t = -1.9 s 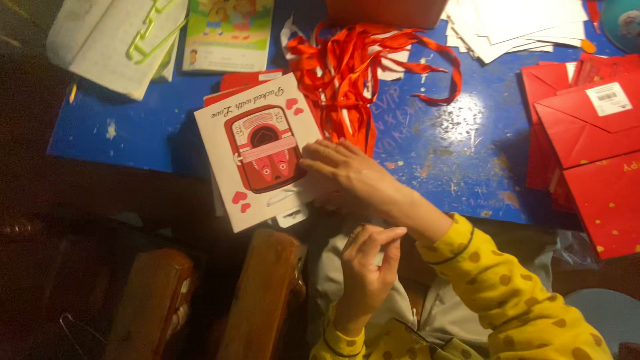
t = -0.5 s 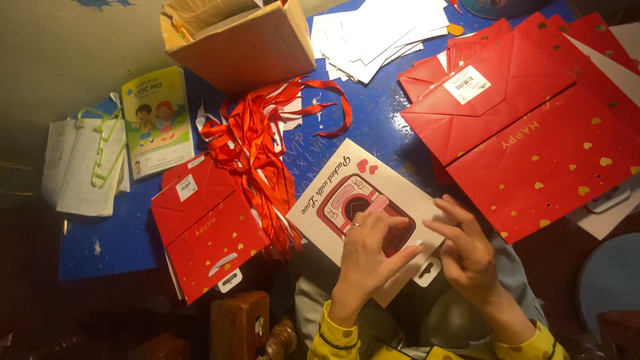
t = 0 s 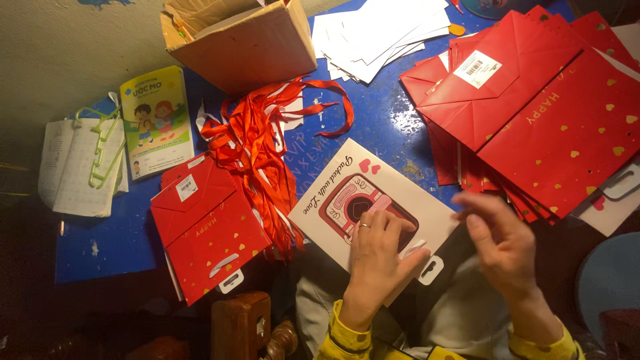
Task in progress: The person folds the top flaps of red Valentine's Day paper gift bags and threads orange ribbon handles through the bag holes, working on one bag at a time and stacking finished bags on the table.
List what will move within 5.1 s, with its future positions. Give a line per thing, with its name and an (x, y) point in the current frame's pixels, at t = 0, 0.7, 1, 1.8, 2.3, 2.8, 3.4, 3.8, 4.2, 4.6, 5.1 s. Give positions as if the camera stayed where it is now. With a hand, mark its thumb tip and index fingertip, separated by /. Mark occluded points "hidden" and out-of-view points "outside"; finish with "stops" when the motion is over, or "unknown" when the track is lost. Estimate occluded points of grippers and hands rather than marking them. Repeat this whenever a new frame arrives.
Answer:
white "Packed with Love" gift bag: (372, 220) (374, 220) (371, 214) (370, 215) (369, 215) (371, 216) (374, 222) (373, 230) stops
white ribbon handle: (415, 247) (414, 248) (426, 243) (404, 231) (395, 237) (396, 235) (405, 247) (406, 245) (402, 247) (408, 236) (404, 250)
left hand: (424, 250)/(408, 229) (417, 245)/(409, 243) (431, 260)/(422, 256) (416, 232)/(411, 225) (406, 239)/(402, 233) (407, 233)/(401, 228) (416, 249)/(413, 240) (417, 246)/(412, 238) (402, 233)/(404, 229) (417, 245)/(409, 221) (412, 233)/(408, 229)
right hand: (468, 217)/(462, 195) (451, 242)/(446, 230) (450, 247)/(455, 224) (424, 246)/(421, 230) (424, 247)/(420, 238) (424, 238)/(415, 225) (434, 246)/(425, 233) (434, 244)/(418, 240) (435, 241)/(424, 223) (438, 245)/(426, 226) (436, 248)/(424, 230)

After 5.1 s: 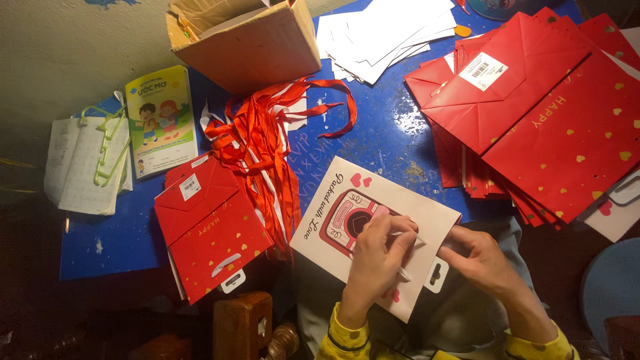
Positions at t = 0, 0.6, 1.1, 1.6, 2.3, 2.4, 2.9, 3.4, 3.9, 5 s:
white ribbon handle: (407, 252) (408, 255) (410, 245) (404, 242) (404, 241) (405, 242) (406, 234) stops
left hand: (415, 235)/(410, 231) (422, 243)/(418, 237) (424, 246)/(420, 237) (416, 239)/(411, 232) (424, 246)/(416, 234) (425, 246)/(419, 237) (425, 249)/(417, 231) (419, 239)/(413, 230) (421, 243)/(415, 237) (425, 247)/(421, 240)

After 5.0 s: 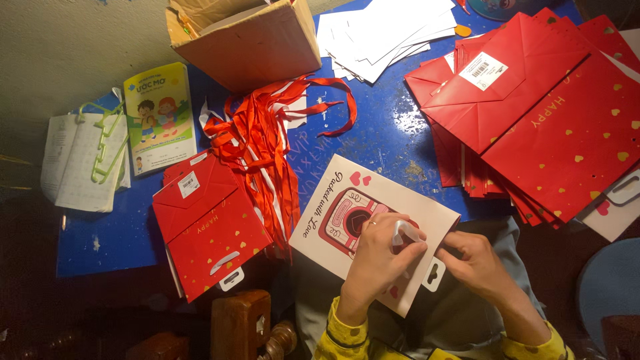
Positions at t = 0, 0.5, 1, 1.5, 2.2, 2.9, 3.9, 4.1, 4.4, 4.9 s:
white ribbon handle: (403, 232) (406, 234) (395, 226) (334, 226) (333, 230) (332, 231) (334, 232) (333, 231) (333, 234) (334, 238)
left hand: (423, 247)/(419, 239) (426, 247)/(422, 240) (411, 231)/(406, 227) (419, 279)/(422, 255) (413, 264)/(407, 252) (405, 264)/(399, 255) (406, 272)/(396, 252) (408, 273)/(398, 259) (411, 273)/(397, 260) (420, 287)/(393, 264)
right hand: (437, 251)/(429, 240) (435, 252)/(430, 239) (438, 254)/(430, 236) (444, 249)/(436, 243) (460, 230)/(436, 217) (423, 282)/(420, 259) (413, 266)/(416, 250) (420, 265)/(421, 251) (428, 264)/(423, 249) (421, 261)/(418, 249)

